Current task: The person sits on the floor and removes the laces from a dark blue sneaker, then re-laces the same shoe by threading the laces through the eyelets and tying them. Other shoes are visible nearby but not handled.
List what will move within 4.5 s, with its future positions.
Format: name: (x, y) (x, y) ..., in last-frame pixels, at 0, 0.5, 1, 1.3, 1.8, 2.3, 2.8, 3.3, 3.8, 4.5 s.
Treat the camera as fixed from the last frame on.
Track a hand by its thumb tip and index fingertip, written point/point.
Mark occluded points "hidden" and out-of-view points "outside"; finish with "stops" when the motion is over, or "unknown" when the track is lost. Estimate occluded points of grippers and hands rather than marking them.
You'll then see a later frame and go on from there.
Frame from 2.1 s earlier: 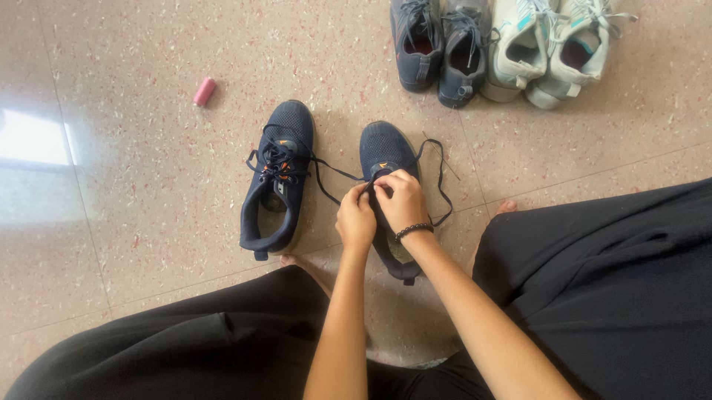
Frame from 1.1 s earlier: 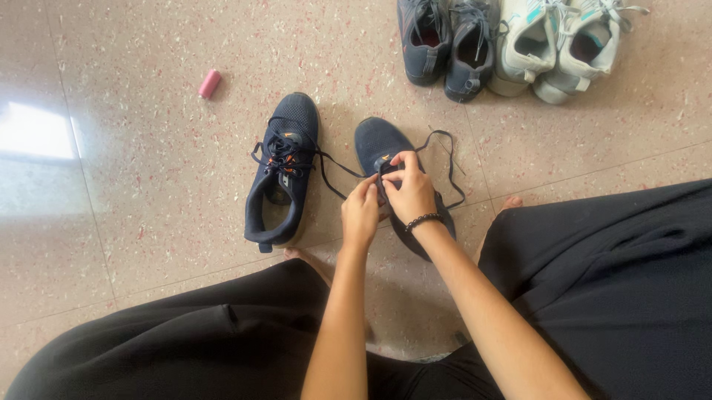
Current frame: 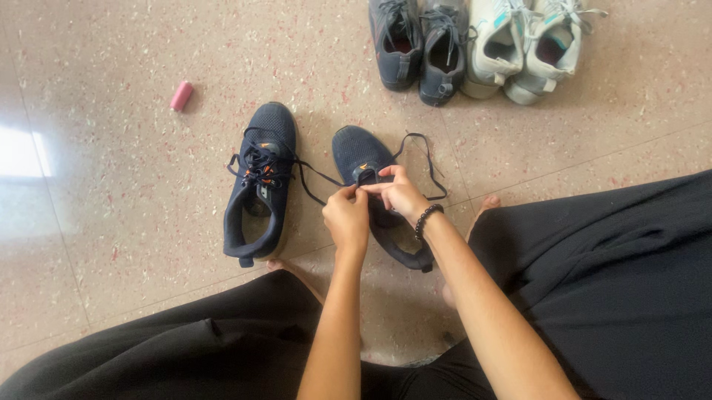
thin metal pick: (437, 169) (434, 172) (431, 175) (429, 177) (478, 85) (365, 189) (366, 195) (368, 191) (363, 198) (372, 199)
left hand: (359, 188)/(352, 185) (359, 189)/(353, 186) (359, 190)/(355, 188) (360, 190)/(355, 188) (358, 192)/(355, 189) (353, 195)/(352, 189) (356, 193)/(354, 187) (357, 191)/(353, 186) (365, 212)/(358, 203) (378, 213)/(362, 192)
right hand: (385, 196)/(382, 174) (419, 151)/(424, 145) (418, 162)/(427, 158) (423, 151)/(427, 160) (489, 77)/(491, 76) (375, 192)/(374, 189) (380, 194)/(372, 193) (379, 193)/(372, 190) (375, 199)/(370, 197) (385, 197)/(379, 194)

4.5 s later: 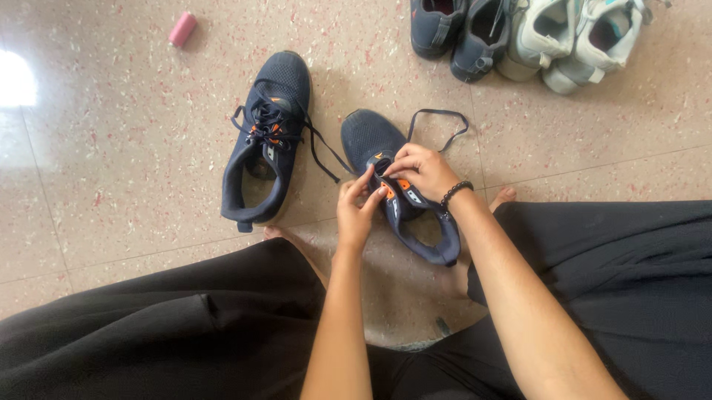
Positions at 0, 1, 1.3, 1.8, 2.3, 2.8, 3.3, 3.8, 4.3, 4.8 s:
thin metal pick: (385, 177) hidden hidden hidden hidden (409, 158) (386, 160) (387, 161) stops
left hand: (385, 192)/(369, 167) (381, 167)/(377, 170) (376, 169)/(374, 169) (383, 166)/(377, 171) (382, 169)/(376, 174) (377, 167)/(370, 170) (384, 169)/(375, 164) (378, 165)/(373, 170) (382, 159)/(374, 170) (383, 160)/(378, 174)
right hand: (394, 176)/(388, 172) (392, 174)/(389, 167) (392, 174)/(389, 167) (391, 170)/(388, 167) (391, 169)/(387, 165) (418, 159)/(415, 157) (386, 174)/(386, 167) (383, 178)/(388, 172) (388, 176)/(391, 173) (390, 173)/(395, 168)

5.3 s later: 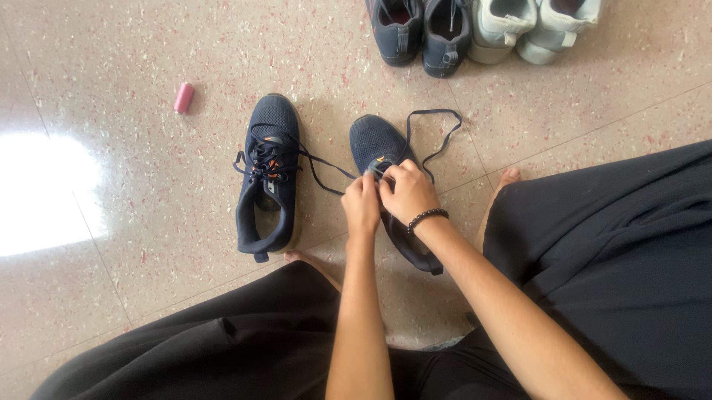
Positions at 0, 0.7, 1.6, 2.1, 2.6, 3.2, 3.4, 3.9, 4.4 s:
dark blue sneaker: (393, 192) (398, 190) (406, 191) (406, 191) (409, 191) (415, 191) (416, 189) (412, 190) (410, 192)
dark blue shoelace: (409, 122) (409, 122) (358, 174) (345, 170) (351, 168) (339, 172) (340, 168) (342, 171) (340, 164)
thin metal pick: (380, 171) (387, 165) hidden hidden (397, 176) (408, 163) (410, 161) stops
left hand: (368, 172)/(374, 185) (376, 170)/(380, 189) (356, 174)/(375, 190) (291, 167)/(301, 179) (383, 166)/(383, 181) (260, 185)/(291, 197) (388, 166)/(383, 182) (381, 166)/(379, 169) (384, 174)/(375, 178)
right hand: (384, 182)/(388, 181) (386, 177)/(388, 173) (389, 167)/(393, 172) (391, 174)/(396, 170) (393, 183)/(413, 168) (399, 182)/(422, 164) stops

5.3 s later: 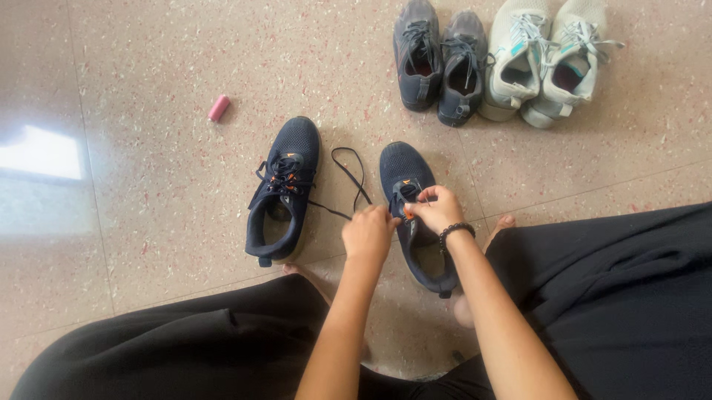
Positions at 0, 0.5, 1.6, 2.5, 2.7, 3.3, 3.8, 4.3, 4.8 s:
dark blue sneaker: (417, 218) (417, 220) (406, 215) (410, 219) (407, 219) (409, 219) (415, 209) (425, 206) (426, 206)
dark blue shoelace: (360, 189) (360, 193) (324, 178) (334, 213) stops
left hand: (398, 220)/(385, 217) (385, 207)/(385, 214) (57, 43)/(77, 44) (400, 203)/(397, 200) (396, 201)/(391, 200) (396, 194)/(394, 187) (393, 192)/(394, 190) (398, 197)/(396, 195) (399, 195)/(396, 194)
right hand: (410, 205)/(422, 197) (404, 209)/(406, 201) (409, 233)/(417, 196) (422, 194)/(420, 190) (417, 195)/(412, 192) (414, 192)/(409, 186) (413, 203)/(413, 203) (420, 207)/(415, 201) (410, 212)/(408, 211)

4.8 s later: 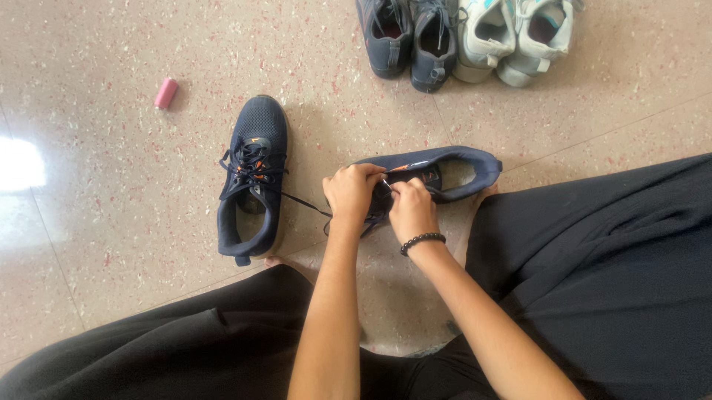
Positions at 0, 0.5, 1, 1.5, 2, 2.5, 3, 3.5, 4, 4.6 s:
dark blue sneaker: (412, 183) (417, 181) (418, 181) (422, 178) (426, 177) (421, 178) (419, 176) (422, 172) (425, 166) (426, 166)

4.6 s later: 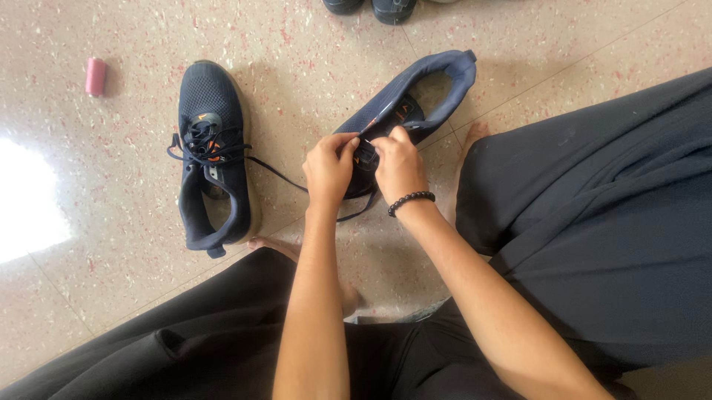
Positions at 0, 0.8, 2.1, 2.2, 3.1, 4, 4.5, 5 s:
dark blue sneaker: (398, 120) (398, 120) (397, 118) (396, 118) (393, 120) (385, 116) (388, 118) (385, 113)
left hand: (354, 139)/(352, 135) (353, 140)/(351, 136) (354, 141)/(352, 137) (353, 140)/(352, 137) (355, 144)/(352, 137) (366, 151)/(362, 126) (370, 154)/(366, 132) (362, 147)/(356, 127)

